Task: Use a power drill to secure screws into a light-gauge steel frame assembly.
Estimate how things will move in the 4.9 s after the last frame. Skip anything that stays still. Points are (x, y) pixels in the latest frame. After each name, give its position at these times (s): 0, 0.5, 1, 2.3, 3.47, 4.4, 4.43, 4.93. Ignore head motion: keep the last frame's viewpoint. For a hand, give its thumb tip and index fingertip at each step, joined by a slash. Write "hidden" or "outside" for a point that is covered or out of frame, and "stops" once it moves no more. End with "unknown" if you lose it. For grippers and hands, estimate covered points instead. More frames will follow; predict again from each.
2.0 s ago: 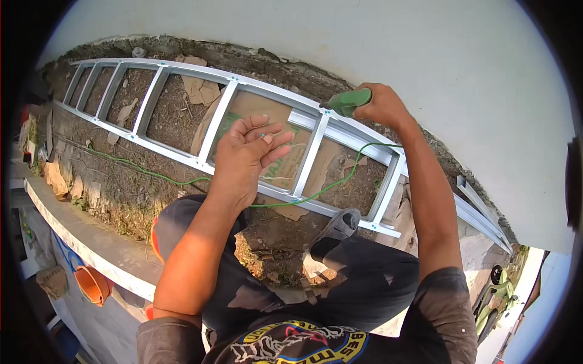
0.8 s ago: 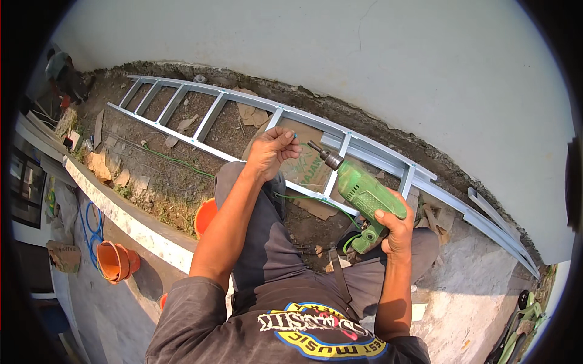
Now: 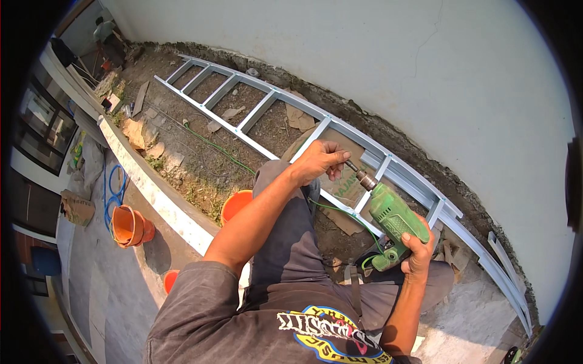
green power drill: (394, 214) (373, 180) (247, 79) (260, 212) (273, 199) (274, 201) (269, 199) (250, 163)
ladder-shaped steel frame: (307, 143) (307, 143) (307, 143) (310, 143) (304, 139) (308, 131) (308, 130) (302, 128)
small blue-tipped screw: (344, 159) (333, 99) outside (274, 136) (285, 136) (297, 135) (289, 132) (275, 111)
left hand: (349, 153)/(342, 162) (379, 164)/(371, 159) (261, 67)/(234, 54) (275, 207)/(258, 183) (287, 197)/(271, 180) (287, 194)/(279, 180) (280, 188)/(275, 178) (236, 150)/(248, 149)
right hand: (406, 235)/(405, 211) (367, 222)/(390, 180) (401, 210)/(410, 199) (358, 206)/(363, 198) (358, 224)/(368, 218) (380, 201)/(394, 203) (380, 200)/(394, 202) (384, 206)/(399, 208)

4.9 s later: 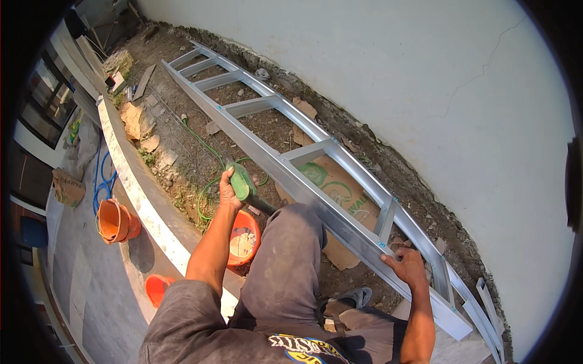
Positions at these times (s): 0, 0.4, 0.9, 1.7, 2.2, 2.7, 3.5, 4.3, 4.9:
green power drill: (243, 185) (253, 173) (273, 151) (312, 146) (292, 138) (281, 130) (272, 162) (286, 150) (324, 155)
ladder-shaped steel frame: (308, 153) (297, 150) (292, 164) (315, 154) (314, 159) (309, 160) (304, 180) (356, 187) (380, 199)
small blue-tipped screw: (279, 140) (269, 118) (260, 96) (318, 94) (281, 96) (271, 88) (258, 115) (296, 91) (342, 75)
left hand: (230, 168)/(244, 168) (239, 156)/(254, 156) (267, 130)/(281, 136) (322, 130)/(320, 131) (291, 119)/(298, 125) (279, 112)/(287, 119) (265, 142)/(279, 147) (293, 130)/(298, 132) (335, 127)/(335, 128)
right hand: (382, 259)/(396, 260) (381, 269)/(400, 262) (409, 265)/(423, 251) (407, 259)/(425, 245) (399, 269)/(422, 246) (375, 243)/(399, 213) (389, 266)/(407, 241) (415, 226)/(421, 205) (383, 258)/(394, 241)

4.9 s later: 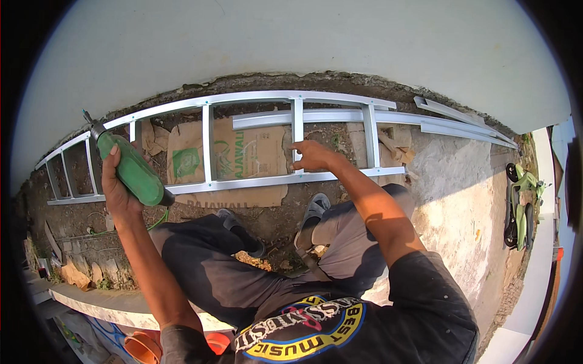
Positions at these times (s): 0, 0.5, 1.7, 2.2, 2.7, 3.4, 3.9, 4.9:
green power drill: (134, 171) (181, 165) (203, 159) (210, 153) (206, 157) (198, 161) (197, 164) (194, 166)
ladder-shaped steel frame: (208, 144) (207, 144) (209, 137) (204, 159) (206, 166) (210, 174) (208, 166) (212, 156)
small blue-tipped screw: (84, 112) (146, 107) (172, 103) (174, 97) (167, 99) stops
left hand: (114, 148)/(123, 142) (166, 137)/(176, 142) (200, 133)/(199, 140) (206, 127)/(202, 133) (200, 131)/(197, 138) (197, 136)/(197, 139) (196, 137)/(199, 144) (185, 141)/(187, 146)
right hand: (293, 168)/(290, 145) (294, 158)/(302, 157) (294, 144)/(301, 142) (301, 161)/(309, 158) (309, 166)/(315, 163) (300, 180)/(306, 175) (298, 163)/(303, 160) (294, 115)/(300, 109)

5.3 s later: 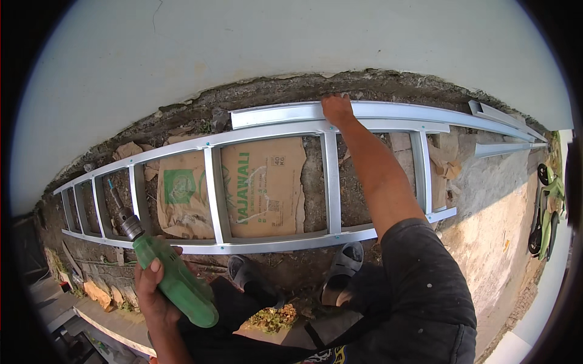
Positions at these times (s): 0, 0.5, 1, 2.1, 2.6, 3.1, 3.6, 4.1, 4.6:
green power drill: (175, 280) (174, 270) (174, 265) (181, 271) (160, 276) (157, 274) (159, 272) (166, 271) (165, 272)
small blue-tipped screw: (110, 183) (112, 177) (112, 178) (95, 189) (83, 203) (87, 196) (86, 190) (89, 193) (88, 195)
long steel channel: (401, 110) (409, 114) (495, 120) (490, 135) stops
left hand: (152, 259)/(160, 239) (151, 250)/(162, 231) (151, 240)/(165, 229) (158, 253)/(164, 228) (130, 252)/(148, 238) (128, 249)/(144, 235) (128, 247)/(145, 234) (140, 249)/(153, 236) (143, 248)/(148, 232)
right hand: (327, 103)/(326, 103) (339, 105)/(340, 106) (470, 99)/(471, 99) (333, 197)/(340, 182) (326, 195)/(342, 181) (318, 188)/(333, 177) (323, 185)/(335, 176) (322, 177)/(332, 165) (315, 175)/(323, 166)

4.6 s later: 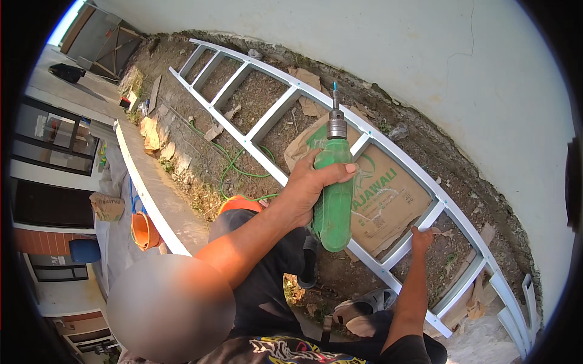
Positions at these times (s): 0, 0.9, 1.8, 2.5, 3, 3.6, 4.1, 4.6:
green power drill: (333, 193) (349, 191) (339, 187) (400, 280) (454, 306) (500, 317) (451, 301) (419, 305)
ladder-shaped steel frame: (342, 168) (328, 161) (363, 173) (363, 173) (363, 173) (359, 175) (362, 171) (363, 172)
small blue-tipped screw: (335, 86) (343, 82) (326, 82) (440, 212) (507, 252) (530, 248) (439, 264) (406, 287)
left hand: (351, 165)/(345, 156) (366, 163)/(354, 151) (362, 159)/(354, 156) (422, 250)/(420, 253) (431, 254)/(429, 252) (385, 257)/(376, 247) (355, 257)/(358, 240) (368, 240)/(369, 227)
right hand: (414, 227)/(422, 226) (340, 233)/(346, 221) (375, 226)/(386, 214) (368, 297)/(413, 277) (432, 323)/(463, 301) (495, 341)/(498, 322) (445, 317)/(470, 298) (414, 322)/(429, 301)

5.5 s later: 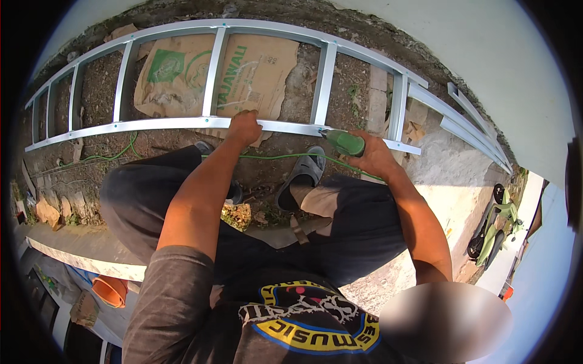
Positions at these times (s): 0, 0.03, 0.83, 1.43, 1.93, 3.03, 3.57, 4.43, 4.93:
green power drill: (345, 142) (345, 143) (341, 154) (337, 155) (339, 151) (361, 109) (329, 154) (307, 148) (314, 147)
orange bucket with screws: (140, 185) (140, 185) (140, 185) (140, 185) (140, 185) (140, 185) (140, 185) (140, 185) (193, 182)
left hand: (259, 126)/(254, 114) (261, 125)/(256, 114) (317, 124)/(311, 126) (317, 124)/(311, 125) (318, 124)/(313, 125) (141, 177)/(145, 180) (170, 164)/(157, 161) (195, 174)/(195, 171) (211, 173)/(210, 170)
right hand: (351, 159)/(351, 133) (350, 160)/(351, 134) (347, 176)/(347, 143) (344, 178)/(343, 145) (347, 172)/(344, 139) (367, 133)/(375, 104) (337, 189)/(352, 142) (316, 180)/(327, 131) (322, 177)/(332, 134)

